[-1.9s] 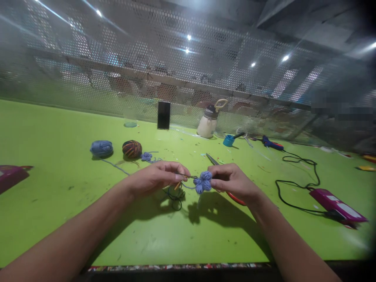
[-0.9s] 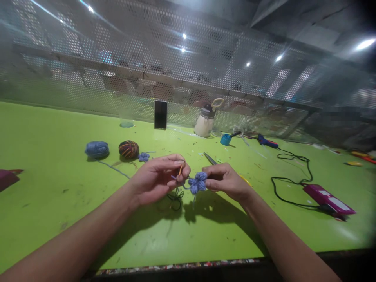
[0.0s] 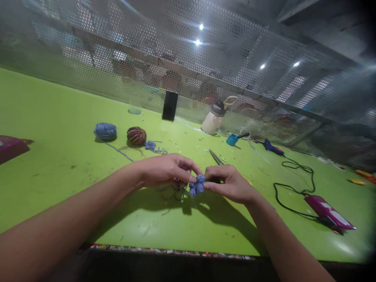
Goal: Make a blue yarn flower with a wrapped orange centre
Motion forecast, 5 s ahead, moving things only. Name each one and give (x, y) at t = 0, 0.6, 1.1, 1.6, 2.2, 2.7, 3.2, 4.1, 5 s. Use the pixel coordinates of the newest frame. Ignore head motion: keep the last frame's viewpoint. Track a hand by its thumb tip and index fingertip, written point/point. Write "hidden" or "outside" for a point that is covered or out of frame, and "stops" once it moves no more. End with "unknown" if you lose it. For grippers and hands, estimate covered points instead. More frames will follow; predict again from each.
blue yarn flower with orange centre: (197, 186) (193, 194) (191, 208) (193, 197) (193, 179) (187, 169) (190, 166) (188, 165) (186, 163)
green-handled crochet hook: (209, 180) (211, 186) (218, 194) (217, 194) (217, 182) (229, 163) (214, 161) (224, 161) (231, 153)
left hand: (198, 181)/(203, 179) (201, 186)/(196, 188) (203, 198)/(198, 200) (204, 187)/(200, 192) (203, 168)/(196, 174) (196, 158)/(192, 163) (195, 159)/(190, 158) (190, 167)/(194, 157) (191, 161)/(193, 150)
right hand: (201, 187)/(204, 189) (206, 193)/(211, 195) (213, 203)/(215, 203) (213, 201)/(215, 201) (213, 186)/(218, 190) (215, 167)/(212, 163) (199, 165)/(203, 171) (210, 163)/(213, 169) (218, 158)/(213, 156)

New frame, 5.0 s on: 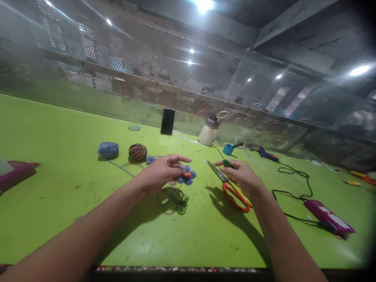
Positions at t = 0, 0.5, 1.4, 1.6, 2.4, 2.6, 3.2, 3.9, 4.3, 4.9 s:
blue yarn flower with orange centre: (186, 175) (192, 194) (196, 170) (194, 172) (196, 180) (196, 180) (194, 177) (194, 176) (195, 178) (195, 180)
green-handled crochet hook: (227, 164) (200, 178) (212, 170) (210, 173) (217, 176) (217, 175) (217, 173) (214, 191) (215, 191) (218, 172)
left hand: (191, 174)/(192, 162) (196, 186)/(195, 168) (200, 177)/(200, 171) (197, 174)/(196, 172) (198, 180)/(198, 179) (197, 177)/(199, 179) (195, 177)/(194, 178) (195, 172)/(195, 174) (197, 174)/(196, 177) (199, 176)/(197, 179)
right hand: (216, 169)/(211, 167) (192, 183)/(199, 192) (202, 167)/(203, 177) (198, 169)/(199, 179) (201, 179)/(201, 179) (202, 178)/(201, 179) (203, 177)/(206, 181) (200, 196)/(202, 203) (201, 195)/(203, 201) (209, 173)/(206, 178)

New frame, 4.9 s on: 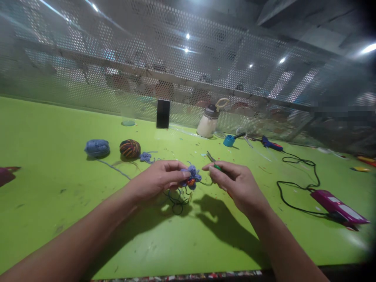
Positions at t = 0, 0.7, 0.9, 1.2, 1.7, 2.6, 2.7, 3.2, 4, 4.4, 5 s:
blue yarn flower with orange centre: (191, 179) (194, 186) (194, 190) (193, 190) (194, 186) (189, 195) (189, 195) (190, 190) (193, 188) stops
green-handled crochet hook: (217, 168) (225, 182) (229, 182) (227, 181) (218, 180) (211, 184) (211, 184) (221, 175) (218, 193) (221, 190) (222, 192)
left hand: (196, 174)/(194, 177) (196, 182)/(194, 182) (198, 183)/(199, 182) (196, 180)/(196, 182) (200, 175)/(196, 178) (196, 183)/(191, 187) (197, 183)/(191, 186) (198, 178)/(190, 180) (197, 174)/(191, 179) (199, 175)/(194, 180) (198, 174)/(194, 180)
right hand: (207, 170)/(205, 175) (208, 182)/(210, 190) (211, 182)/(211, 187) (212, 177)/(215, 187) (202, 190)/(200, 187) (196, 195)/(198, 196) (197, 194)/(199, 195) (206, 183)/(202, 170) (202, 199)/(196, 191) (202, 193)/(200, 183) (206, 194)/(201, 184)

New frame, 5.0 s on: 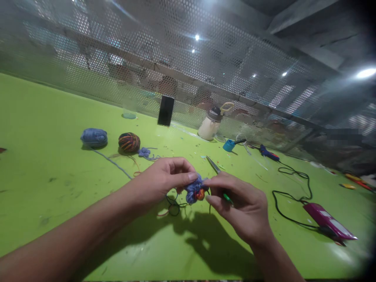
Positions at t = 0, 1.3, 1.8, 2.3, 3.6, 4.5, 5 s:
blue yarn flower with orange centre: (196, 190) (202, 205) (203, 208) (202, 198) (201, 197) (204, 196) (205, 202)
green-handled crochet hook: (227, 197) (226, 193) (226, 194) (229, 185) (225, 193) (223, 179) (232, 190)
left hand: (202, 176)/(197, 182) (209, 189)/(205, 192) (213, 193)/(206, 195) (211, 185)/(202, 188) (203, 179)/(197, 185) (208, 178)/(202, 186) (211, 182)/(204, 189)
right hand: (209, 197)/(205, 187) (214, 195)/(206, 195) (216, 197)/(206, 197) (217, 186)/(212, 187) (206, 198)/(207, 203) (223, 177)/(212, 181) (216, 189)/(211, 197)

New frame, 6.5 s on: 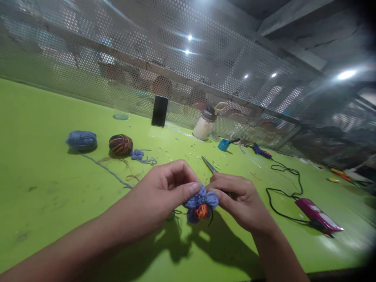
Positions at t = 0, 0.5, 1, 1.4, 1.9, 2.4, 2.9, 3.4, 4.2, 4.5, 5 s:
blue yarn flower with orange centre: (201, 205) (194, 194) (193, 183) (192, 184) (179, 176) (174, 184) (175, 184) (183, 188) (185, 190) (184, 188) (187, 185)
green-handled crochet hook: (227, 194) (215, 192) (187, 169) (200, 202) (182, 191) (179, 168) (180, 168) (188, 208) (184, 215) (183, 206) (199, 200)
left hand: (208, 185)/(198, 192) (196, 167)/(198, 177) (200, 177)/(198, 174) (196, 174)/(198, 181) (186, 168)/(184, 177) (187, 174)/(185, 182) (189, 175)/(187, 180) (197, 176)/(192, 187) (198, 178)/(194, 187) (194, 174)/(195, 184) (193, 181)/(200, 173)
right hand: (208, 193)/(204, 202) (202, 195)/(193, 194) (194, 186)/(191, 188) (191, 185)/(192, 197) (194, 187)/(192, 190) (175, 194)/(164, 194) (177, 197)/(165, 192) (198, 165)/(200, 168) (201, 175)/(204, 183) (194, 177)/(195, 187) (198, 177)/(197, 188)

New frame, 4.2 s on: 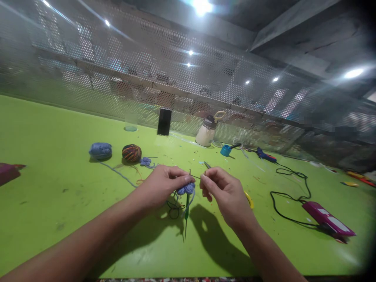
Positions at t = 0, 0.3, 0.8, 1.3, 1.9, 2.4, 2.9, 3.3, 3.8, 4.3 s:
blue yarn flower with orange centre: (187, 189) (186, 187) (188, 183) (186, 189) (186, 201) (188, 190) (185, 180) (182, 182) (183, 183) (180, 177)
green-handled crochet hook: (187, 210) (186, 202) (199, 196) (206, 196) (212, 202) (215, 194) (206, 187) (207, 185) (209, 186) (210, 181)
left hand: (197, 179)/(195, 187) (194, 175)/(195, 184) (192, 179)/(198, 173) (193, 182)/(201, 178) (193, 197)/(202, 193) (195, 195)/(201, 182) (192, 186)/(197, 174) (184, 186)/(193, 172) (185, 183)/(192, 176) (181, 175)/(186, 173)
right hand: (200, 176)/(204, 183) (194, 178)/(196, 187) (197, 176)/(198, 187) (203, 182)/(203, 191) (207, 189)/(194, 179) (222, 188)/(203, 181) (201, 174)/(195, 180) (209, 178)/(196, 173) (210, 183)/(203, 173) (210, 178)/(207, 178)

